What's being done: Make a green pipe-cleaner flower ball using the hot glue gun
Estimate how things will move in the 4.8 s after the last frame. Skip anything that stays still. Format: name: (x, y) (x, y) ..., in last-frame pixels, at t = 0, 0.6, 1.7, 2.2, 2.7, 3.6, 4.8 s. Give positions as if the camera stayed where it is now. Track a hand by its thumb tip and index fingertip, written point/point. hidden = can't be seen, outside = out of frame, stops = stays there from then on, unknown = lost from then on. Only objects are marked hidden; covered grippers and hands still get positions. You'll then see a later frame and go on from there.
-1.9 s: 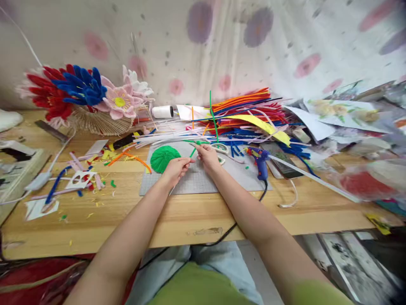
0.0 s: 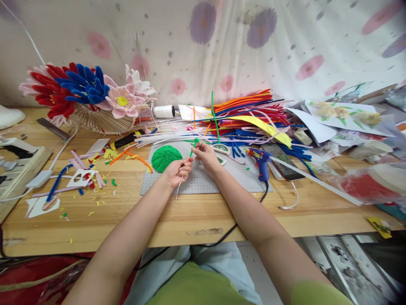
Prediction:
green pipe-cleaner bud on wire stem: (192, 153) (187, 149) (186, 152) (185, 153) (184, 150) (174, 142) (178, 148)
long green pipe cleaner: (215, 118) (215, 118) (215, 118) (215, 118) (213, 116) (204, 121) (203, 140)
left hand: (188, 159)/(189, 158) (184, 157)/(186, 156) (187, 158)/(187, 162) (183, 160)/(185, 163) (182, 158)/(185, 160) (175, 150)/(177, 152) (180, 154)/(180, 157)
right hand: (190, 148)/(195, 147) (192, 148)/(196, 149) (210, 165)/(214, 169) (208, 162)/(207, 165) (215, 133)/(220, 132) (210, 132)/(211, 137) (209, 152)/(208, 148)

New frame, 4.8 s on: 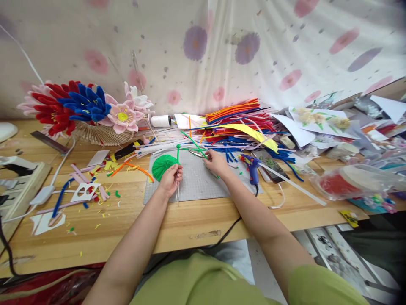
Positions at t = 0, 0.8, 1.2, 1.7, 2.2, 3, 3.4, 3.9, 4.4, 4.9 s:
green pipe-cleaner bud on wire stem: (178, 158) (180, 158) (180, 158) (177, 159) (183, 159) (180, 163) (177, 163) (175, 164) (162, 146) (198, 139)
left hand: (180, 164)/(180, 167) (181, 165)/(183, 168) (180, 164)/(183, 167) (179, 165)/(180, 169) (182, 163)/(184, 168) (184, 164)/(183, 165) (182, 165)/(180, 166) (180, 166)/(178, 168) (168, 145)/(167, 146) (177, 175)/(171, 154)
right hand: (205, 160)/(205, 155) (178, 162)/(178, 165) (177, 163)/(178, 164) (185, 155)/(185, 159) (179, 154)/(181, 156) (180, 158)/(183, 159) (182, 156)/(181, 161) (176, 158)/(179, 161) (164, 165)/(164, 163) (188, 151)/(193, 152)

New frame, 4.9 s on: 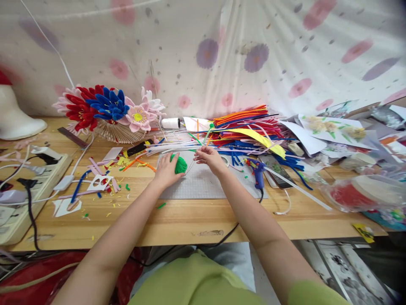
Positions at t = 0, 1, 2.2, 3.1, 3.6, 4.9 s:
green pipe-cleaner bud on wire stem: (206, 140) (218, 136) (226, 115) (190, 125) (190, 136) (185, 156)
round green pipe-cleaner disc: (176, 165) (172, 165) (165, 153) (178, 160) (181, 158) (172, 132)
left hand: (183, 174)/(178, 153) (171, 161)/(171, 156) (149, 146)/(164, 140) (171, 158)/(177, 152) (172, 156)/(177, 152) (163, 136)/(170, 134)
right hand: (196, 151)/(200, 152) (206, 144)/(210, 147) (210, 127)/(214, 131) (181, 144)/(183, 146) (182, 147)/(183, 145) (182, 156)/(186, 158)

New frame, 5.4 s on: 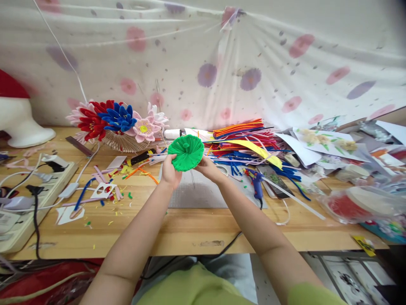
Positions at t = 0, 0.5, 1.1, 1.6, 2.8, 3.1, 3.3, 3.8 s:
green pipe-cleaner bud on wire stem: (191, 170) (181, 159) (187, 164) hidden hidden (195, 160) (193, 161) (189, 165)
round green pipe-cleaner disc: (186, 152) (183, 164) (187, 165) (187, 164) (185, 163) (193, 149) (184, 153) (175, 151)
left hand: (177, 154)/(180, 148) (187, 164)/(185, 160) (190, 164)/(189, 160) (188, 166)/(188, 161) (185, 157)/(185, 156) (179, 163)/(186, 156) (192, 163)/(189, 159) (187, 157)/(185, 155)
right hand: (189, 166)/(188, 163) (192, 165)/(190, 168) (196, 167)/(194, 169) (197, 166)/(194, 168) (192, 168)/(190, 169) (194, 161)/(195, 162) (191, 162)/(192, 163) (188, 167)/(189, 168)

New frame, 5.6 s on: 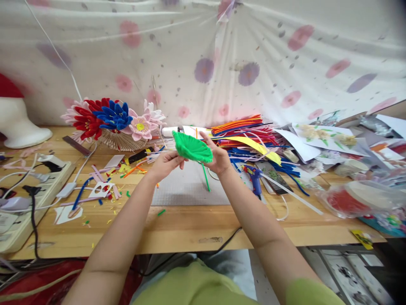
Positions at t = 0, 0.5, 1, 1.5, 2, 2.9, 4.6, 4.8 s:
round green pipe-cleaner disc: (192, 147) (184, 156) (181, 160) (188, 151) (183, 154) (185, 151) hidden (182, 147)
left hand: (184, 157)/(183, 161) (176, 163)/(173, 164) (175, 166)/(171, 168) (180, 161)/(182, 164) (180, 163)/(172, 153) (179, 161)/(179, 158) unknown
right hand: (206, 143)/(197, 136) (187, 152)/(185, 143) (183, 157)/(183, 147) (187, 158)/(187, 156) (185, 155)/(187, 145) (188, 154)/(188, 147) (189, 150)/(184, 152) (193, 142)/(187, 143)

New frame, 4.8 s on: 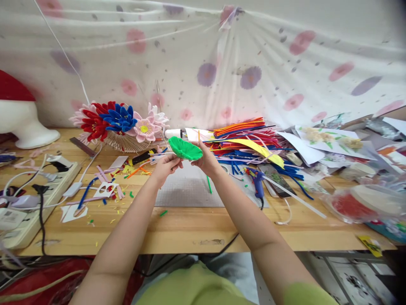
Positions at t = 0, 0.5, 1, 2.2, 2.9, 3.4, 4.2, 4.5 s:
green pipe-cleaner bud on wire stem: (179, 159) hidden hidden (226, 136) (183, 167) (186, 166) stops
round green pipe-cleaner disc: (185, 149) (187, 158) (188, 162) (180, 166) (163, 169) stops
right hand: (196, 144)/(190, 145) (189, 160)/(189, 150) (187, 163)/(188, 154) (227, 125)/(229, 131) (187, 170)/(190, 171) (190, 168)/(192, 171) stops

